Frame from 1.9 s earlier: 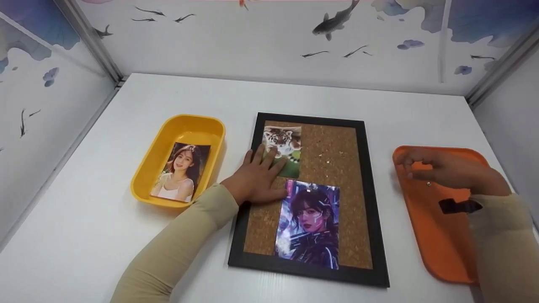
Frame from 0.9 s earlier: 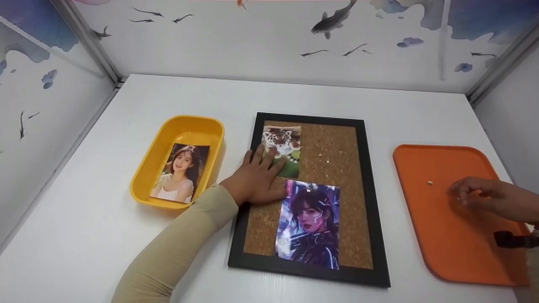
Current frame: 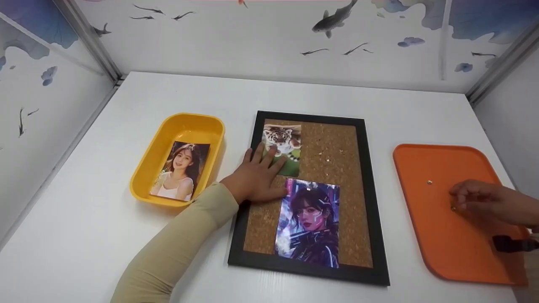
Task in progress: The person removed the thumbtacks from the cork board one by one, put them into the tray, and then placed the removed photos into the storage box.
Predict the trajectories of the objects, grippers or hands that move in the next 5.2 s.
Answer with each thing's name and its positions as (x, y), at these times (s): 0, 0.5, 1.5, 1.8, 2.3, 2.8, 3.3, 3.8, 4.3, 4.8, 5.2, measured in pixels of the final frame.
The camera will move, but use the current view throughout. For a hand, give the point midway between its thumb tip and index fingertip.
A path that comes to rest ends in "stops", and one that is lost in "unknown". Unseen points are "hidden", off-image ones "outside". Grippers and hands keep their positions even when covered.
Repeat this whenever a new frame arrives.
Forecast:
right hand: (459, 206) (461, 206) (450, 194) (441, 192) (409, 185) (377, 178) (353, 167) (333, 159) (318, 154) (309, 152) (306, 149)

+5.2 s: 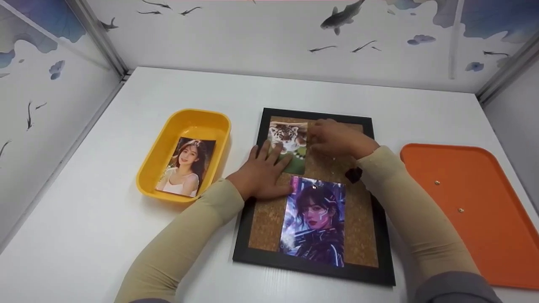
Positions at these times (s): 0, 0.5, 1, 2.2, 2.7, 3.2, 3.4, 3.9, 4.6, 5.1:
right hand: (312, 147) (311, 148) (311, 148) (302, 131) (299, 132) (301, 138) stops

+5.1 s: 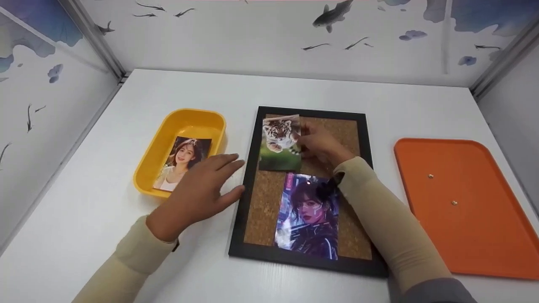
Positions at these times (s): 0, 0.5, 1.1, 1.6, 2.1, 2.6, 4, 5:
tiger cub photo: (280, 143) (281, 143) (280, 143) (280, 143) (280, 144) (280, 143) (261, 136) (213, 140)
left hand: (249, 176) (179, 169) (164, 171) (167, 173) stops
right hand: (297, 135) (297, 136) (296, 136) (295, 135) (296, 136) (297, 137) (281, 131) (234, 133)

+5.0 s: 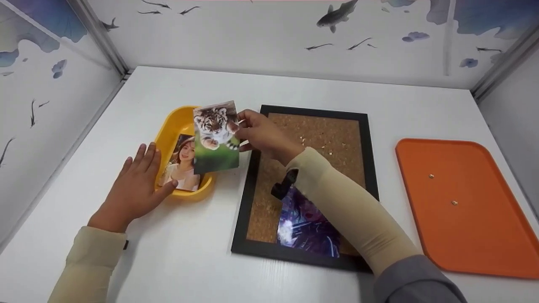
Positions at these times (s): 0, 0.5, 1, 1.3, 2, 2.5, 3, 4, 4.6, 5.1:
tiger cub photo: (216, 137) (192, 143) (179, 151) (179, 153) (181, 159) (175, 161) (177, 163) (188, 165) stops
right hand: (238, 131) (213, 137) (200, 143) (200, 145) (196, 149) (187, 154) (189, 156) (232, 148) (304, 136) (340, 153)

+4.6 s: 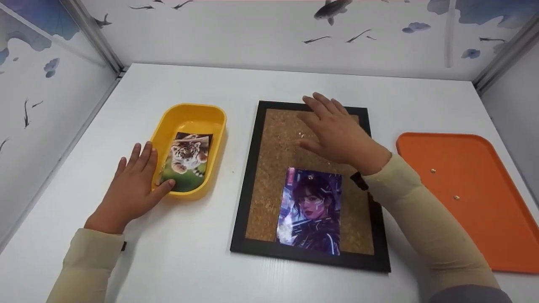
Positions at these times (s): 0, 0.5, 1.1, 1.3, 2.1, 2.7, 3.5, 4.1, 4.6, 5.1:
right hand: (302, 132) (340, 149) (339, 161) (338, 163) (334, 166) (333, 165) (319, 168) (313, 168) (313, 169) (310, 174)

